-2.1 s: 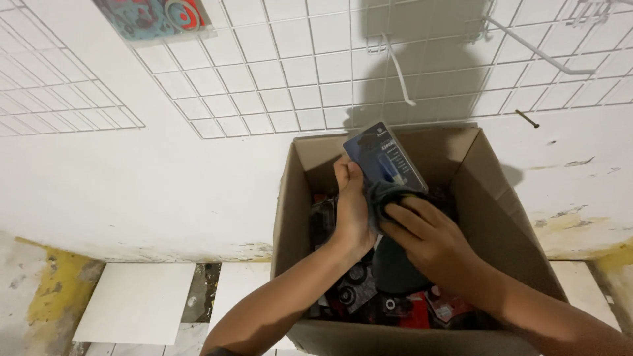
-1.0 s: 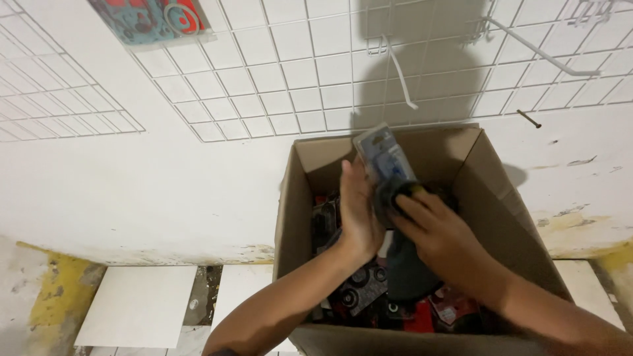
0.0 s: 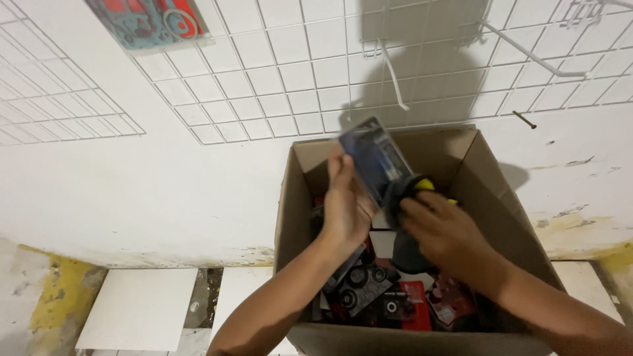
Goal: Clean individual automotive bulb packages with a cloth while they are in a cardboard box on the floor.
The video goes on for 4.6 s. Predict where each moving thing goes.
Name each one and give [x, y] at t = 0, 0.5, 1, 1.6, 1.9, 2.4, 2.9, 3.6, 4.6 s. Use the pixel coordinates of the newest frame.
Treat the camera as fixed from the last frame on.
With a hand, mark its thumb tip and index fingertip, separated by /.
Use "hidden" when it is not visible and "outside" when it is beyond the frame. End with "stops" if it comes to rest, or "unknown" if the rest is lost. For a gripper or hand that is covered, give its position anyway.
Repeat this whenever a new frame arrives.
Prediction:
blue bulb blister package: [380, 164] [385, 168] [395, 176] [410, 201] [402, 176] [391, 176] [392, 195] [397, 183] [395, 193]
dark grey cloth: [408, 227] [421, 226] [421, 210] [416, 167] [437, 213] [417, 212] [413, 212] [409, 236] [411, 228]
left hand: [349, 158]/[353, 142] [350, 160]/[366, 145] [369, 163]/[362, 150] [400, 191]/[407, 170] [369, 164]/[386, 152] [361, 154]/[381, 145] [367, 155]/[381, 151] [368, 148]/[398, 156] [373, 143]/[411, 164]
right hand: [414, 216]/[406, 217] [451, 189]/[428, 185] [447, 176]/[430, 172] [422, 198]/[401, 180] [454, 183]/[442, 148] [406, 198]/[412, 168] [411, 179]/[396, 155] [392, 208]/[393, 186] [409, 196]/[398, 185]

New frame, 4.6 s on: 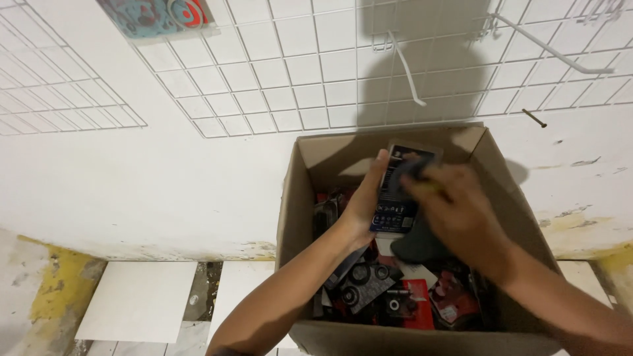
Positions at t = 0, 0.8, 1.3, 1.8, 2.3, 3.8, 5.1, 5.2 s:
blue bulb blister package: [401, 192] [402, 188] [392, 179] [376, 172] [401, 193] [394, 191] [389, 174] [401, 185]
dark grey cloth: [417, 227] [433, 203] [419, 211] [419, 234] [419, 220] [413, 210] [423, 235] [434, 207]
left hand: [380, 141]/[417, 163] [375, 146]/[414, 167] [359, 144]/[401, 153] [340, 151]/[380, 138] [376, 162]/[410, 142] [356, 158]/[384, 159] [358, 144]/[397, 130] [373, 150]/[412, 137]
right hand: [416, 196]/[404, 184] [440, 163]/[416, 163] [429, 193]/[408, 194] [430, 218]/[409, 204] [424, 193]/[409, 169] [415, 166]/[402, 152] [426, 200]/[407, 192] [442, 169]/[422, 152]

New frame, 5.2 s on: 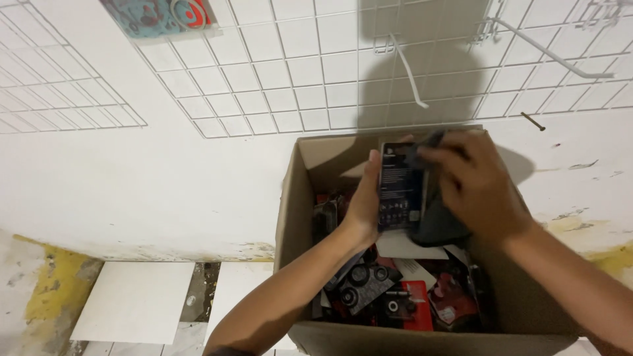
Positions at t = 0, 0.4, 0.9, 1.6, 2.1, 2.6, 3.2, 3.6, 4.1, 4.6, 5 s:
blue bulb blister package: [403, 186] [400, 182] [387, 174] [384, 174] [393, 191] [390, 197] [398, 178] [401, 191] [400, 190] [403, 192] [406, 193]
dark grey cloth: [435, 208] [427, 219] [411, 248] [418, 240] [406, 226] [406, 224] [404, 248] [421, 225] [428, 220] [428, 213] [438, 212]
left hand: [375, 151]/[414, 138] [369, 149]/[412, 150] [344, 137]/[391, 135] [344, 141]/[389, 133] [374, 158]/[408, 141] [366, 137]/[409, 155] [368, 151]/[404, 135] [373, 132]/[413, 159] [376, 139]/[410, 165] [380, 151]/[412, 165] [381, 148]/[416, 162]
right hand: [443, 170]/[424, 154] [433, 185]/[418, 174] [409, 214]/[392, 213] [428, 206]/[406, 203] [410, 193]/[392, 177] [400, 183]/[389, 173] [399, 219]/[386, 211] [417, 185]/[404, 175] [423, 182]/[413, 171] [419, 172]/[409, 160] [428, 171]/[420, 161]

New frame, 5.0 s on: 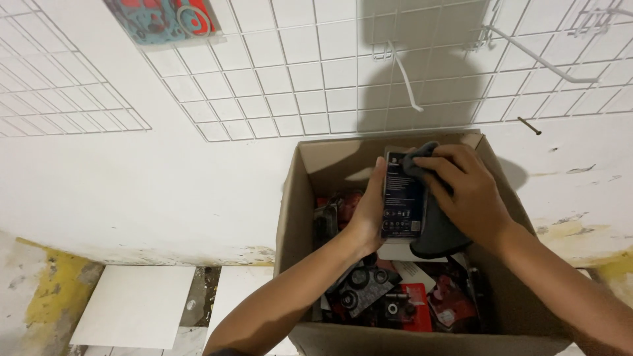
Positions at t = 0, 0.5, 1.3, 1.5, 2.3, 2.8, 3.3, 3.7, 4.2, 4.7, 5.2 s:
blue bulb blister package: [404, 194] [401, 188] [387, 174] [394, 178] [400, 193] [402, 201] [408, 188] [388, 165] [394, 169] [374, 158] [371, 161]
dark grey cloth: [435, 213] [422, 228] [397, 243] [414, 232] [414, 208] [420, 210] [433, 207] [427, 220] [428, 217] [420, 220] [411, 231]
left hand: [379, 149]/[414, 164] [383, 135]/[393, 140] [360, 155]/[376, 146] [392, 169]/[380, 135] [384, 174]/[389, 160] [396, 174]/[410, 157] [393, 165]/[401, 137] [355, 148]/[366, 118] [366, 146]/[375, 118] [335, 145]/[337, 119] [338, 152]/[346, 142]
right hand: [426, 172]/[418, 163] [417, 187]/[407, 177] [399, 191]/[397, 178] [397, 208]/[407, 174] [408, 187]/[402, 163] [412, 188]/[398, 174] [431, 170]/[417, 157] [435, 186]/[426, 170] [433, 166]/[425, 160] [428, 185]/[413, 177] [410, 204]/[403, 192]

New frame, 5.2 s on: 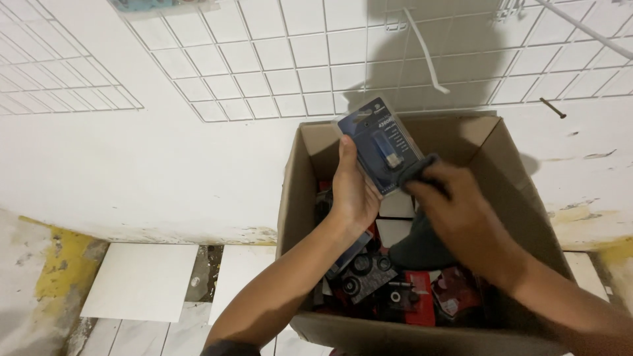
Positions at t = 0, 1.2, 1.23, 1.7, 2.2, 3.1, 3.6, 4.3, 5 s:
blue bulb blister package: [380, 146] [403, 160] [404, 162] [411, 187] [409, 197] [407, 162] [395, 157] [415, 173] [404, 160]
dark grey cloth: [419, 222] [420, 211] [422, 212] [429, 217] [431, 217] [421, 216] [423, 208] [442, 216] [427, 221]
left hand: [345, 136]/[353, 125] [383, 144]/[404, 141] [384, 145]/[404, 141] [393, 149]/[416, 129] [381, 146]/[403, 126] [390, 146]/[390, 121] [362, 137]/[364, 117] [393, 150]/[404, 121] [378, 141]/[394, 114]
right hand: [419, 194]/[413, 181] [429, 184]/[404, 166] [429, 183]/[406, 164] [426, 180]/[404, 165] [410, 185]/[394, 177] [409, 200]/[392, 191] [428, 197]/[412, 197] [456, 181]/[437, 169] [446, 204]/[428, 183]

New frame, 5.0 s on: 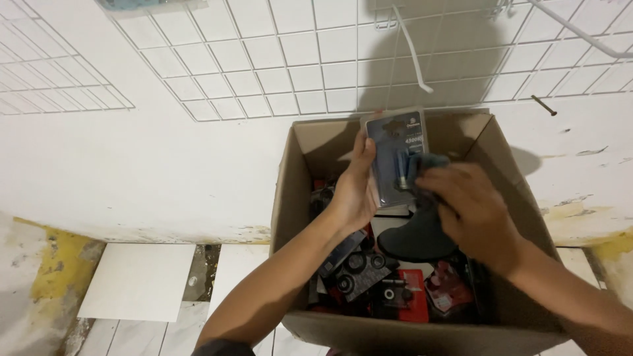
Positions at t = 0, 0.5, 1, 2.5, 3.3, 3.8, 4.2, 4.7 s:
blue bulb blister package: [398, 159] [412, 183] [416, 175] [419, 196] [409, 166] [419, 174] [408, 165] [406, 162]
dark grey cloth: [421, 220] [434, 205] [446, 192] [433, 196] [445, 198] [452, 194] [437, 185] [433, 198]
left hand: [371, 140]/[387, 114] [389, 156]/[423, 142] [386, 151]/[417, 130] [409, 169]/[421, 156] [376, 142]/[407, 136] [391, 148]/[417, 144] [381, 140]/[406, 143] [376, 140]/[399, 137]
right hand: [440, 202]/[421, 182] [442, 171]/[420, 159] [459, 163]/[438, 145] [441, 177]/[422, 164] [453, 159]/[444, 145] [457, 155]/[452, 141] [449, 163]/[433, 145] [447, 176]/[435, 163]

